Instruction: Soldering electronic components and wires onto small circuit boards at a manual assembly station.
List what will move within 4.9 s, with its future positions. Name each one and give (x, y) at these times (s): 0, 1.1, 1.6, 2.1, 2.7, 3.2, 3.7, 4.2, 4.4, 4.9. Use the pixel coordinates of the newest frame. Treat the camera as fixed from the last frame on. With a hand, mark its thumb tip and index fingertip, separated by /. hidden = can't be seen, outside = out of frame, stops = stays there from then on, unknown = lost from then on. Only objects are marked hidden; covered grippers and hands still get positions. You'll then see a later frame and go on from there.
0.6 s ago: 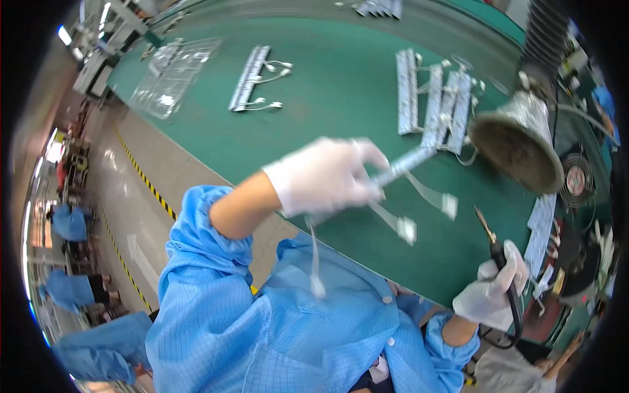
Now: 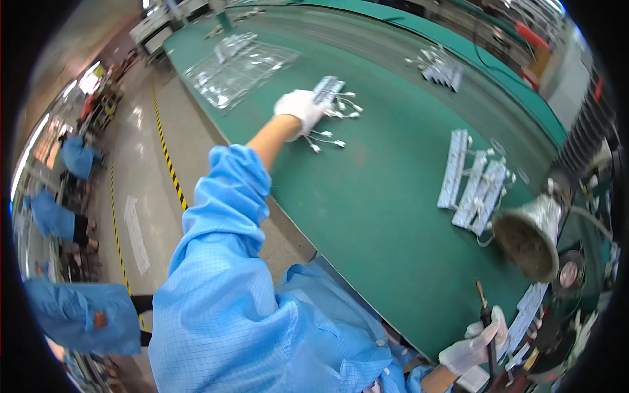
soldering iron: (487, 319) (467, 357) (461, 366) (464, 360) (462, 361) (469, 357) (472, 354) stops
LED strip board with white wires: (314, 106) (337, 99) (329, 98) stops
bunch of wired LED strip boards: (441, 72) (441, 72) (441, 72) (441, 72) (441, 72) (441, 72) (430, 60) (423, 56) (416, 53) (395, 174)
left hand: (330, 106)/(314, 110) (344, 100)/(316, 96) (319, 106)/(313, 107) (308, 96)/(295, 100) (313, 103)/(307, 100) (343, 62)/(330, 58) (429, 60)/(409, 60) (412, 67)/(407, 60) (398, 53)/(395, 50) (384, 137)/(390, 138)
right hand: (491, 322)/(494, 313) (469, 345)/(478, 339) (460, 350)/(448, 350) (458, 344)/(470, 345) (479, 343)/(482, 340) (467, 346)/(483, 343) (475, 346)/(480, 343) (468, 346)/(476, 339) (469, 345)/(478, 338) (463, 346)/(477, 340)

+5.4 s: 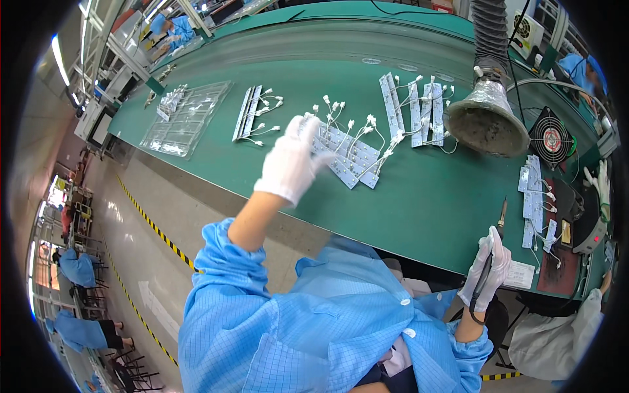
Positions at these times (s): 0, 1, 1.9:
bunch of wired LED strip boards: (342, 153) (335, 114) (376, 106)
left hand: (329, 155)/(313, 120) (353, 130)/(349, 121) (365, 117)/(352, 122)

